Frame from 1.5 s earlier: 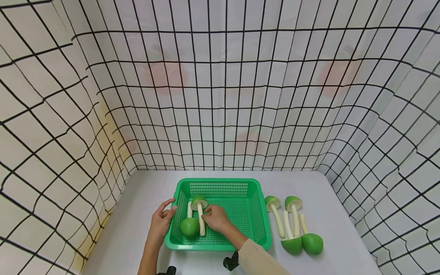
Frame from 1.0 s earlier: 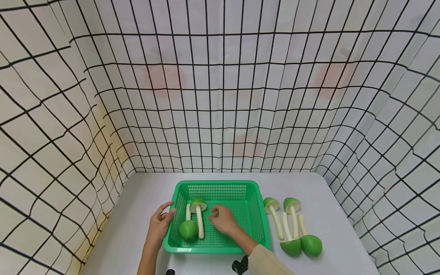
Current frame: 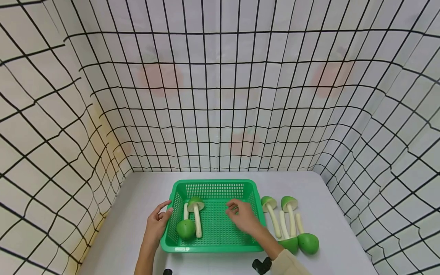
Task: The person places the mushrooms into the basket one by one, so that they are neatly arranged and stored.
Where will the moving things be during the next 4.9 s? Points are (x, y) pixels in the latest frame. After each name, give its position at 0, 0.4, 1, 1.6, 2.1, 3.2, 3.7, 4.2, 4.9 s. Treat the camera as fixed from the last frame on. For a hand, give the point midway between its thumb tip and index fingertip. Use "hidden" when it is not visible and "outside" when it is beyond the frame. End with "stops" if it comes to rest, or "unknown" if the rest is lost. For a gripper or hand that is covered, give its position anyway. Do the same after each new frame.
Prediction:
right hand: (229, 208) (235, 204) (245, 203) (260, 200) (275, 201) (301, 208) (307, 212) (305, 216) (302, 221)

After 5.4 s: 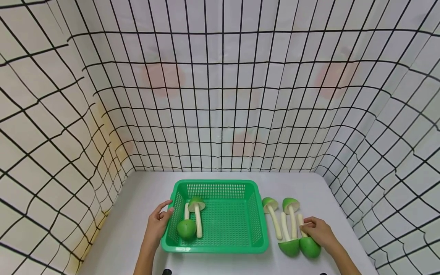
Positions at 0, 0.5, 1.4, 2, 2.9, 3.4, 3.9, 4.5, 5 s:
green-capped toy mushroom: (307, 240) (306, 232) (287, 216) (266, 214) (245, 214) (236, 214) (230, 218) (220, 222) (216, 225)
right hand: (304, 222) (305, 214) (287, 196) (266, 194) (245, 195) (236, 196) (230, 200) (221, 204) (215, 208)

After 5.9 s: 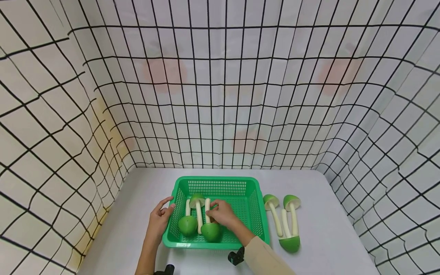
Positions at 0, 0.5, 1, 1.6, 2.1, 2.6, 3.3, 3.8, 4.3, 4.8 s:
right hand: (210, 209) (211, 212) (210, 212) (215, 208) (226, 204) (236, 203) (248, 200) (259, 199) (272, 199) (285, 201)

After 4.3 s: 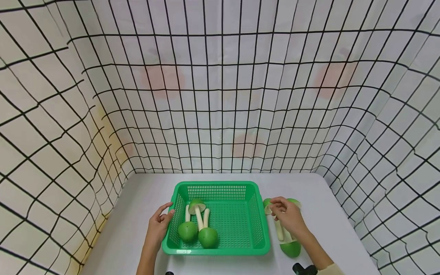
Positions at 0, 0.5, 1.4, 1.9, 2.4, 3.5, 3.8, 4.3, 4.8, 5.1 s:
right hand: (272, 203) (285, 204) (298, 214) (302, 216) (301, 218) (297, 223) (298, 222) (299, 217) (296, 213) (294, 210)

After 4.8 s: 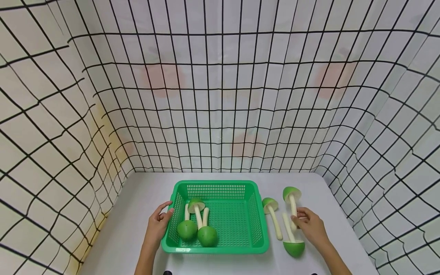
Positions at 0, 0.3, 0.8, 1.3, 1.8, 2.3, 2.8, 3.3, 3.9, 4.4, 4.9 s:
green-capped toy mushroom: (293, 202) (290, 200) (286, 196) (274, 194) (260, 193) (249, 195) (241, 195) (235, 198) (230, 205) (225, 209) (219, 212)
right hand: (295, 212) (293, 210) (288, 205) (276, 203) (263, 203) (252, 206) (243, 205) (237, 208) (232, 216) (227, 218) (223, 222)

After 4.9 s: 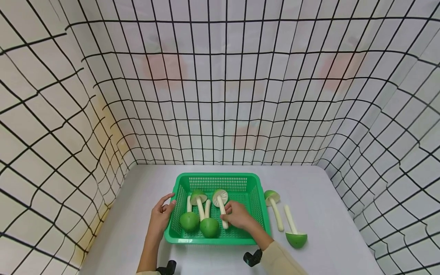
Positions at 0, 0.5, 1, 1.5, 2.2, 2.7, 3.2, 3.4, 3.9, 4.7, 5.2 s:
right hand: (225, 214) (223, 216) (222, 215) (225, 213) (241, 200) (261, 195) (275, 197) (280, 199) (287, 206) (290, 216) (290, 216)

